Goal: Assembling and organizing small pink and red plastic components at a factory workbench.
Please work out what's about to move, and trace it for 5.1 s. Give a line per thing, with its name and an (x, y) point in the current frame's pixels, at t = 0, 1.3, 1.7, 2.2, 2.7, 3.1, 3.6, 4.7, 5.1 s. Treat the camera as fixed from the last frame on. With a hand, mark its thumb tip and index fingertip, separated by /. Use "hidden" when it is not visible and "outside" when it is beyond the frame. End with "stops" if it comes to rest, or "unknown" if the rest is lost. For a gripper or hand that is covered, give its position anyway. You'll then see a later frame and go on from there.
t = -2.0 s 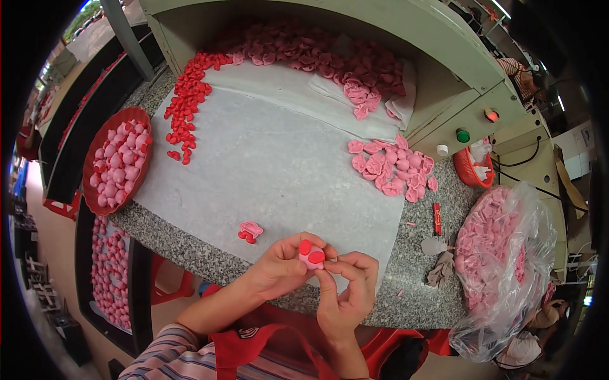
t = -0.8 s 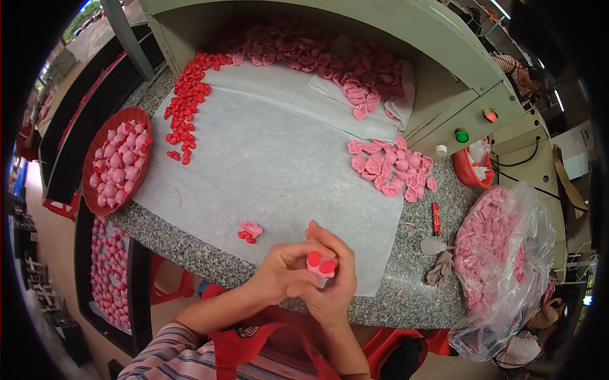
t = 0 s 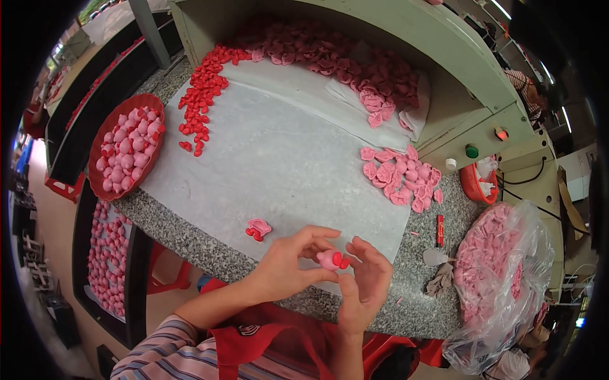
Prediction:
pink toy figure with red feet: (332, 259) (332, 267) (332, 261) (322, 255) (321, 257) (135, 138) (150, 131) hidden hidden
pink half shell with red feet: (258, 228) (258, 228) (258, 228) (258, 228) (258, 228) (258, 228) (258, 228) (320, 263) (316, 257)
translucent glue squeeze bottle: (435, 257) (435, 257) (435, 257) (435, 257) (435, 257) (435, 257) (435, 257) (425, 255) (424, 249)
left hand: (333, 271)/(337, 247) (332, 277)/(335, 251) (330, 278)/(334, 248) (327, 276)/(327, 245) (322, 272)/(324, 246) (138, 142)/(127, 131) (191, 154)/(191, 136) (318, 245)/(328, 249) (305, 242)/(321, 241)
right hand: (338, 270)/(353, 259) (343, 270)/(345, 259) (344, 269)/(344, 245) (325, 264)/(333, 243) (331, 260)/(330, 250) (334, 239)/(326, 229) (335, 263)/(328, 253) (420, 261)/(436, 260) (420, 256)/(433, 254)

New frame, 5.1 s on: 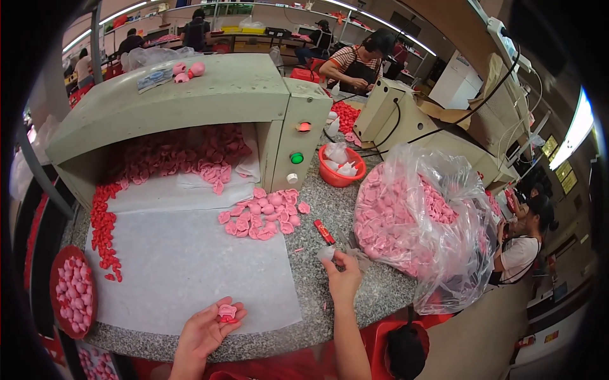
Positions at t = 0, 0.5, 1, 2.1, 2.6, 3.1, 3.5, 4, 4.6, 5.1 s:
pink half shell with red feet: (227, 313) (237, 298) (221, 306) (225, 307) (226, 309) (227, 310) (226, 311) (224, 311) (222, 308) (220, 307)
translucent glue squeeze bottle: (327, 254) (307, 297) (258, 340) (254, 339) (254, 340) (255, 338) (261, 336) (266, 332) stops
left hand: (213, 306)/(228, 300) (215, 297)/(232, 286) (203, 304)/(223, 293) (208, 304)/(227, 294) unknown
right hand: (326, 261)/(337, 252) (303, 301)/(304, 290) (254, 345)/(256, 329) (244, 336)/(244, 324) (246, 337)/(245, 324) (247, 335)/(246, 322) (252, 332)/(251, 319) (258, 330)/(258, 317) stops

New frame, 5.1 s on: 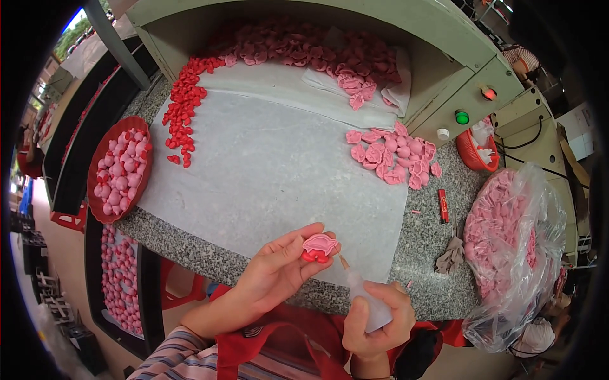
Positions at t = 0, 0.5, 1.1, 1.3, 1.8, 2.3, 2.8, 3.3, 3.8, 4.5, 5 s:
pink half shell with red feet: (319, 247) (318, 245) (318, 243) (318, 244) (316, 242) (311, 239) (300, 231) (304, 233) (302, 231) (304, 230) (311, 239)
translucent glue squeeze bottle: (368, 304) (355, 305) (357, 316) (350, 315) (380, 301) (444, 237) stops
plain pink half shell: hidden hidden hidden hidden hidden hidden hidden (354, 223) (350, 221) (348, 224) (389, 236)
left hand: (297, 237)/(321, 226) (297, 235)/(318, 224) (295, 233)/(316, 222) (295, 233)/(319, 224) (294, 232)/(316, 222) (287, 231)/(309, 221) (276, 221)/(297, 212) (280, 224)/(303, 216) (279, 221)/(301, 214) (286, 224)/(305, 217) (290, 230)/(310, 219)
right hand: (357, 296)/(373, 285) (344, 295)/(357, 284) (342, 306)/(357, 295) (338, 306)/(351, 293) (368, 298)/(384, 275) (437, 243)/(444, 239) (399, 185)/(401, 178) (367, 232)/(370, 231) (357, 230)/(360, 215) (344, 234)/(349, 219) (400, 241)/(394, 216)

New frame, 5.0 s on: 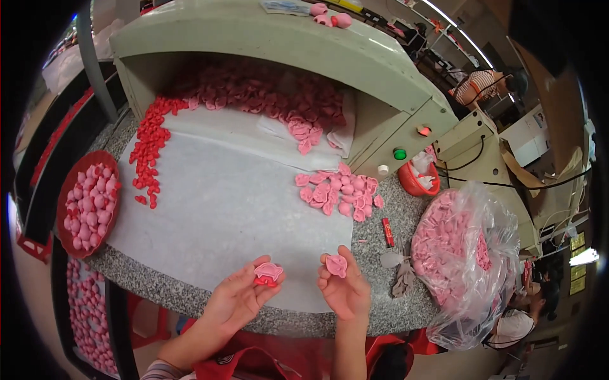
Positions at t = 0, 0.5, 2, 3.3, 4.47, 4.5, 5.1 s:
pink half shell with red feet: (268, 274) (271, 277) (274, 279) (280, 302) (284, 300) (283, 301) (270, 283)
plain pink half shell: (336, 265) (323, 274) (283, 285) (283, 303) (287, 300) (286, 301) (267, 284)
left hand: (249, 267)/(265, 257) (250, 268)/(270, 261) (259, 276)/(274, 264) (276, 315)/(281, 289) (285, 316)/(281, 289) (286, 317)/(281, 288) (260, 284)/(273, 266)
right hand: (347, 268)/(339, 247) (339, 281)/(322, 255) (281, 294)/(291, 276) (281, 316)/(292, 290) (286, 312)/(296, 297) (287, 311)/(297, 295) (274, 298)/(286, 279)

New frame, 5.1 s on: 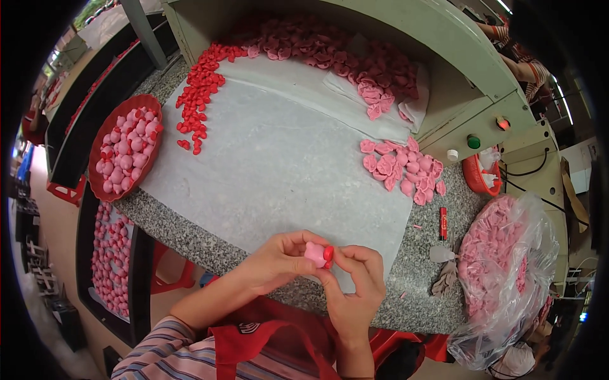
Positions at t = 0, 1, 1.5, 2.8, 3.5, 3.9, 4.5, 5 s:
pink half shell with red feet: (319, 254) (321, 268) (313, 248) (321, 278) (317, 276) (309, 255) (315, 256) (343, 263)
plain pink half shell: (315, 254) (315, 271) (310, 252) (316, 279) (312, 279) (307, 259) (312, 260) (342, 268)
left hand: (308, 253)/(325, 235) (307, 269)/(328, 258) (295, 252)/(321, 247) (319, 301)/(334, 265) (315, 290)/(323, 268) (297, 262)/(319, 244) (307, 267)/(322, 246) (339, 268)/(351, 254)
right hand: (318, 270)/(337, 253) (296, 262)/(313, 236) (304, 271)/(328, 260) (277, 302)/(329, 229) (274, 275)/(311, 240) (304, 272)/(324, 258) (319, 265)/(325, 265) (439, 282)/(445, 280)

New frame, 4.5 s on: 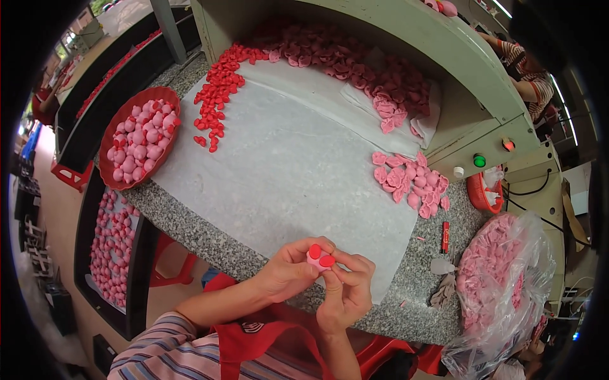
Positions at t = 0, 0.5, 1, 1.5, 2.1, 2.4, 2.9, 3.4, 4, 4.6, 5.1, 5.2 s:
pink half shell with red feet: (320, 258) (346, 267) (340, 257) (338, 261) hidden hidden hidden hidden hidden hidden hidden hidden
plain pink half shell: (317, 262) (344, 272) (334, 259) (334, 261) hidden hidden hidden hidden hidden hidden hidden hidden
crumpled gray rag: (444, 291) (446, 284) (391, 261) (385, 257) (375, 254) (403, 271) stops
plain pink half shell: hidden hidden hidden hidden hidden hidden hidden (196, 166) (232, 191) (264, 210) (284, 227) (281, 228)
small red feet piece: hidden hidden hidden hidden hidden hidden hidden hidden (268, 153) (284, 203) (291, 227) (285, 230)
left hand: (312, 269)/(327, 249) (342, 272)/(353, 259) (344, 270)/(349, 245) (329, 274)/(339, 248) (177, 151)/(175, 140) (207, 97)/(205, 84) (308, 73)/(307, 71) (184, 162)/(198, 152) (214, 195)/(230, 175) (253, 214)/(265, 193) (273, 219)/(285, 214) (272, 221)/(285, 217)
right hand: (324, 268)/(330, 267) (436, 290)/(442, 289) (385, 279)/(388, 277) (341, 267)/(349, 251) (360, 243)/(378, 227) (406, 269)/(409, 261) (332, 249)/(331, 237) (232, 134)/(228, 126) (275, 155)/(270, 150) (281, 216)/(282, 191) (286, 241)/(287, 215) (281, 245)/(284, 221)

